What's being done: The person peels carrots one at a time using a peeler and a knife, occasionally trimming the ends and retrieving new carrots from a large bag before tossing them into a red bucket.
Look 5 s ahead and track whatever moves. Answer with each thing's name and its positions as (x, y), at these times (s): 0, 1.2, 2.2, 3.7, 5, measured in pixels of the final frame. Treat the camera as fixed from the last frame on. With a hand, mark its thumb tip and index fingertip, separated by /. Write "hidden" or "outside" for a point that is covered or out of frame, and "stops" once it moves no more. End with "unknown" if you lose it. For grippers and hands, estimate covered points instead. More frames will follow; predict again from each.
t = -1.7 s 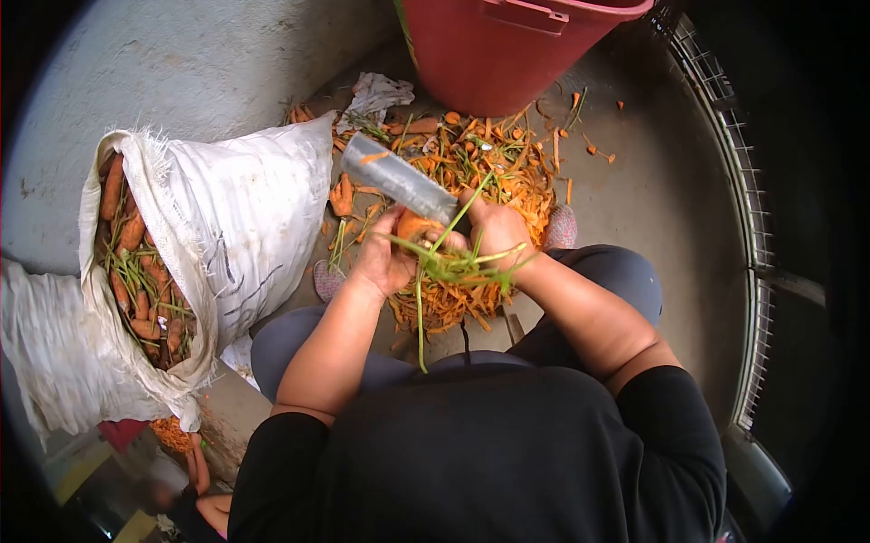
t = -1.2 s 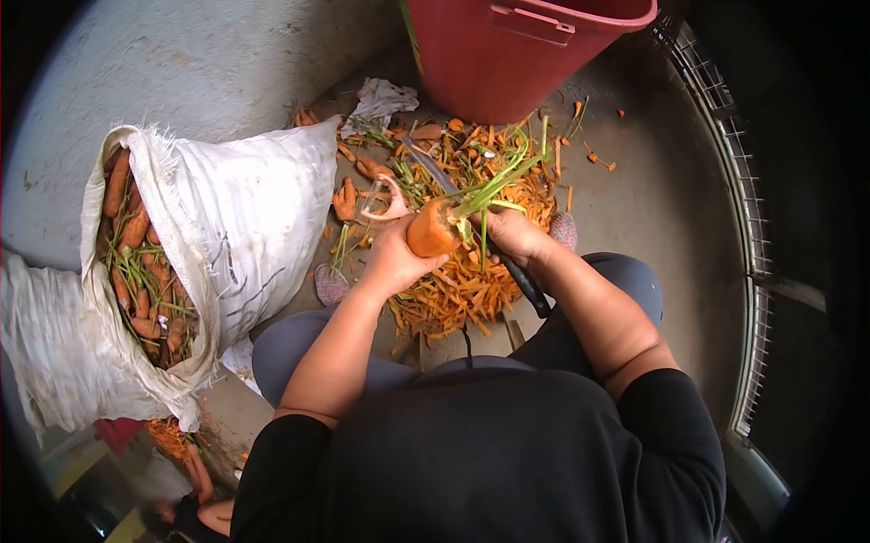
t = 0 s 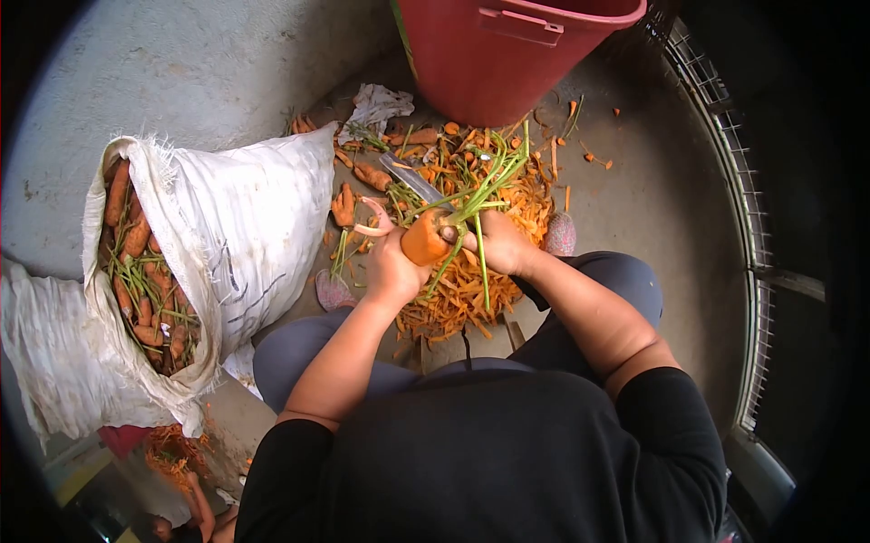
large knife with black handle: (435, 198) (420, 231) (430, 203) (486, 260) (445, 200)
pink Y-shaped peeler: (382, 224) (440, 313) (444, 286) (380, 231) (448, 293)
thick carrot: (426, 239) (436, 269) (435, 245) (422, 234) (425, 262)
left hand: (430, 252)/(416, 227) (433, 311)/(455, 272) (449, 276)/(445, 249) (431, 257)/(402, 238) (404, 240)/(455, 243)
right hand: (446, 238)/(458, 224) (446, 276)/(454, 250) (446, 267)/(458, 219) (441, 226)/(444, 224) (439, 244)/(474, 226)

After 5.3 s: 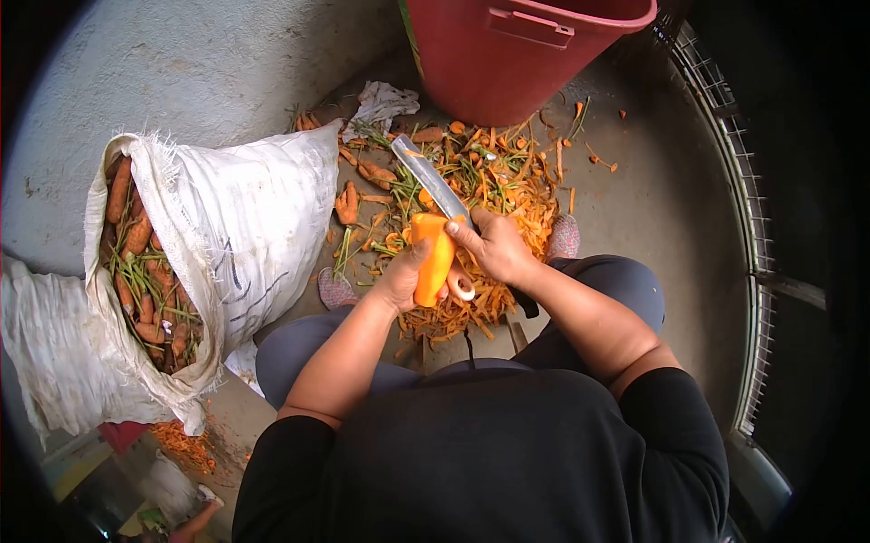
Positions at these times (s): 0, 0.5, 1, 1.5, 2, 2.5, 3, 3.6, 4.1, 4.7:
large knife with black handle: (453, 206) (490, 243) (452, 198) (442, 213) (477, 217) (509, 202) (546, 218) (560, 273) (515, 233) (503, 208)
pink Y-shaped peeler: (458, 282) (388, 226) (392, 224) (398, 230) (412, 242) (357, 189) (359, 85) (394, 222) stops
thick carrot: (432, 258) (431, 228) (432, 234) (434, 245) (443, 253) (504, 221) (649, 131) hidden hidden hidden
left hand: (423, 240)/(459, 247) (448, 247)/(413, 225) (451, 253)/(417, 229) (456, 261)/(423, 235) (442, 239)/(458, 249) (531, 267)/(507, 228) (648, 134)/(641, 128) (299, 285)/(273, 272) (138, 305)/(143, 303) (183, 316)/(172, 324)
right hand: (448, 227)/(471, 238) (480, 192)/(477, 231) (447, 230)/(481, 223) (449, 229)/(475, 237) (454, 231)/(468, 221) (539, 209)/(525, 238) (600, 228)/(563, 253) (560, 265)/(547, 273) (491, 241)/(496, 250) (396, 216)/(395, 207)

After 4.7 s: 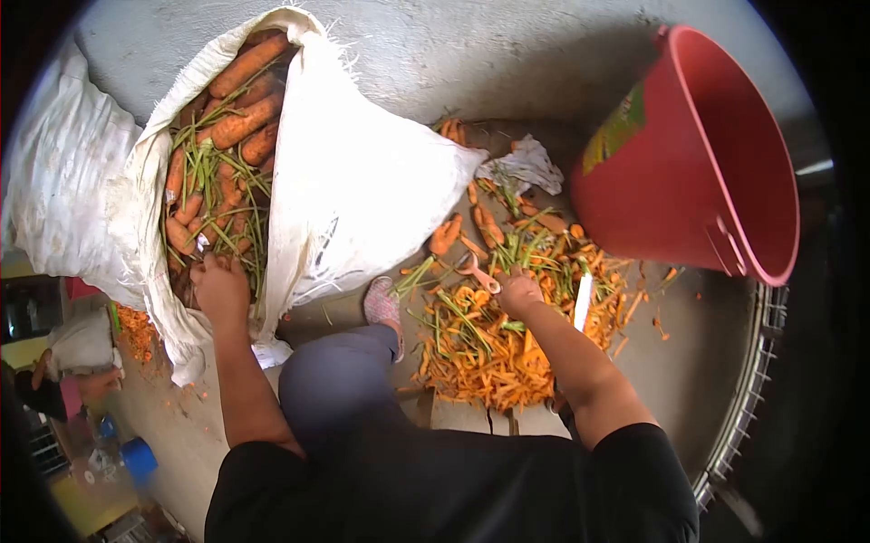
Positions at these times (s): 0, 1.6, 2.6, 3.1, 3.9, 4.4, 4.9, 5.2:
pink Y-shaped peeler: (480, 276) (559, 303) (625, 292) (594, 318) (634, 297) (625, 303) (615, 316) (629, 309)
tapered carrot: hidden (387, 344) (548, 322) (547, 342) (552, 346) (555, 355) (553, 353) (558, 363)
left hand: (237, 258)/(218, 256) (376, 307)/(404, 294) (548, 302)/(561, 306) (544, 302)/(566, 324) (549, 328)/(560, 341) (556, 337)/(565, 349) (557, 335)/(569, 344) (560, 344)/(572, 351)
right hand: (503, 293)/(504, 282) (568, 323)/(566, 313) (679, 301)/(666, 304) (655, 312)/(638, 312) (680, 301)/(670, 298) (676, 303)/(664, 305) (666, 308)/(657, 314) (665, 303)/(661, 306)

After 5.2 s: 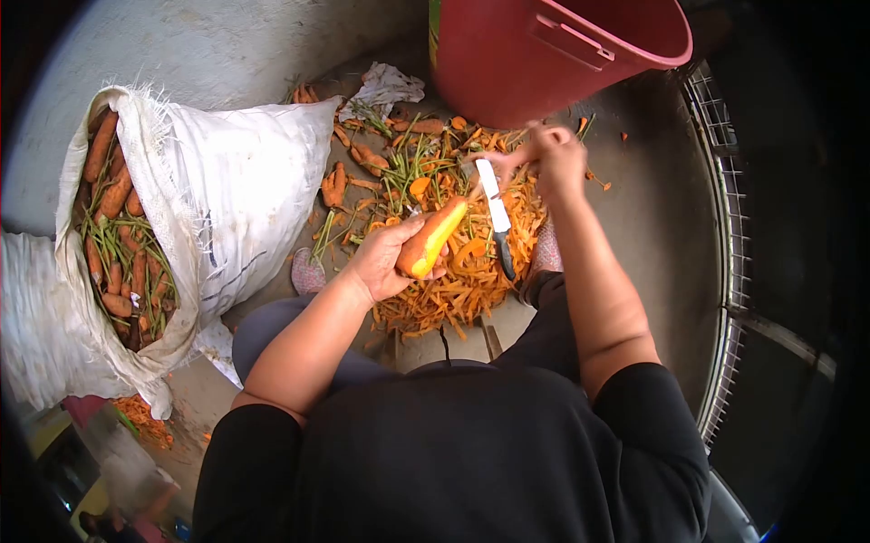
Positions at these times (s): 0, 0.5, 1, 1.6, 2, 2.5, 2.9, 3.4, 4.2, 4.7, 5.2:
pink Y-shaped peeler: (514, 159) (523, 152) (512, 155) (457, 227) (460, 227) (450, 239) (468, 213) (450, 245) (516, 168) (517, 166) (495, 185)
tapered carrot: (431, 238) (430, 240) (430, 240) (429, 244) (429, 246) (431, 238) (425, 250) (433, 242) (435, 255) stops
left hand: (419, 216)/(444, 219) (417, 219)/(441, 227) (420, 220)/(445, 225) (421, 217)/(445, 224) (419, 218)/(441, 220) (422, 216)/(445, 223) (421, 216)/(443, 223) (423, 222)/(443, 230) (428, 224)/(449, 227) (432, 228)/(453, 237) (428, 226)/(450, 230)
right hand: (529, 126)/(531, 134) (535, 123)/(538, 134) (531, 121)/(533, 131) (474, 160)/(478, 170) (473, 165)/(481, 176) (459, 172)/(466, 182) (484, 154)/(490, 164) (459, 178)/(469, 184) (530, 130)/(534, 141) (533, 123)/(535, 139) (508, 136)/(513, 152)

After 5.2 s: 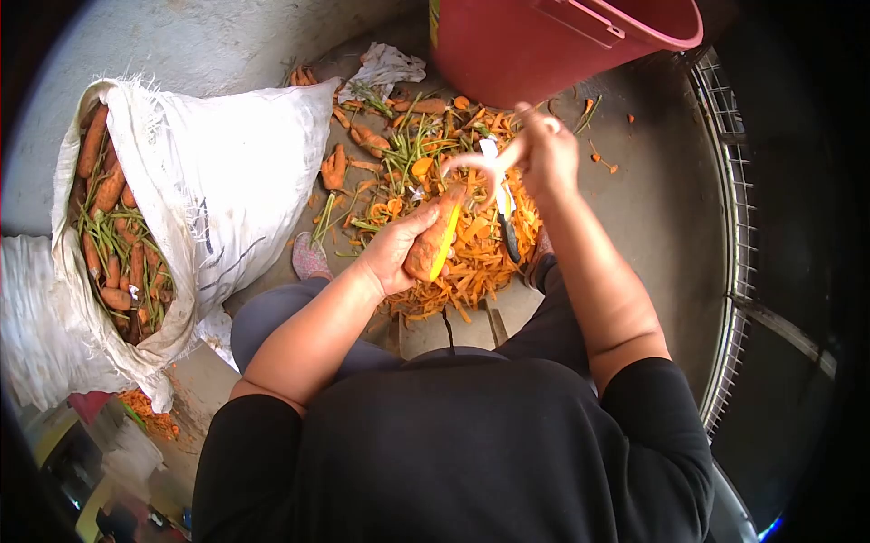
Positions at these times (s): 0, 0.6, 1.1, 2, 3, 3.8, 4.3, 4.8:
pink Y-shaped peeler: (500, 164) (455, 227) (460, 229) (454, 231) (501, 159) (498, 165) (479, 159) (379, 194)
tapered carrot: (436, 236) (438, 228) (438, 237) (439, 230) (437, 240) (437, 245) (424, 224) (411, 221)
left hand: (430, 207)/(453, 211) (427, 203)/(453, 209) (433, 207)/(459, 215) (430, 203)/(451, 209) (433, 210)/(451, 214) (433, 211)/(458, 222) (423, 195)/(448, 195) (425, 209)/(429, 205)
right hand: (514, 113)/(519, 130) (464, 145)/(474, 160) (464, 151)/(471, 169) (462, 150)/(470, 166) (514, 113)/(521, 129) (511, 116)/(515, 128) (511, 119)/(507, 141) (504, 219)/(514, 218)

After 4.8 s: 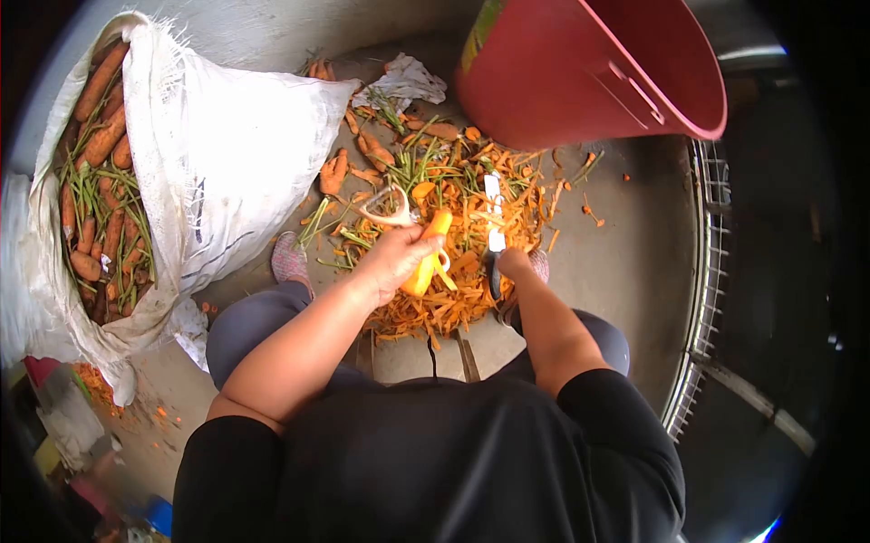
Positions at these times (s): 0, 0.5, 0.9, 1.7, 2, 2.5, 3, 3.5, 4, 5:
large knife with black handle: (496, 233) (495, 235) (510, 263) (472, 308) (505, 273) (514, 247) (509, 246) (507, 237) (534, 234) (498, 228)
pink Y-shaped peeler: (400, 220) (397, 225) (410, 222) (402, 223) (417, 224) hidden hidden hidden (456, 223) (434, 226)
tapered carrot: (427, 254) (421, 262) (435, 258) (427, 259) (435, 269) (449, 265) (453, 268) (449, 262) (470, 258) (447, 252)
left hand: (445, 245)/(445, 241) (440, 260)/(437, 256) (444, 276)/(433, 258) (436, 281)/(421, 259) (460, 265)/(450, 265) (462, 221)/(472, 235) (466, 220)/(477, 236) (454, 223)/(464, 243) (477, 281)/(470, 266) (454, 257)/(449, 229)
right hand: (495, 258)/(504, 258) (481, 258)/(501, 252) (522, 286)/(514, 288) (486, 343)/(500, 331) (501, 305)/(507, 295) (497, 277)/(514, 269) (482, 289)/(511, 269) (482, 271)/(489, 264) (495, 284)/(496, 260) (475, 264)/(497, 266)

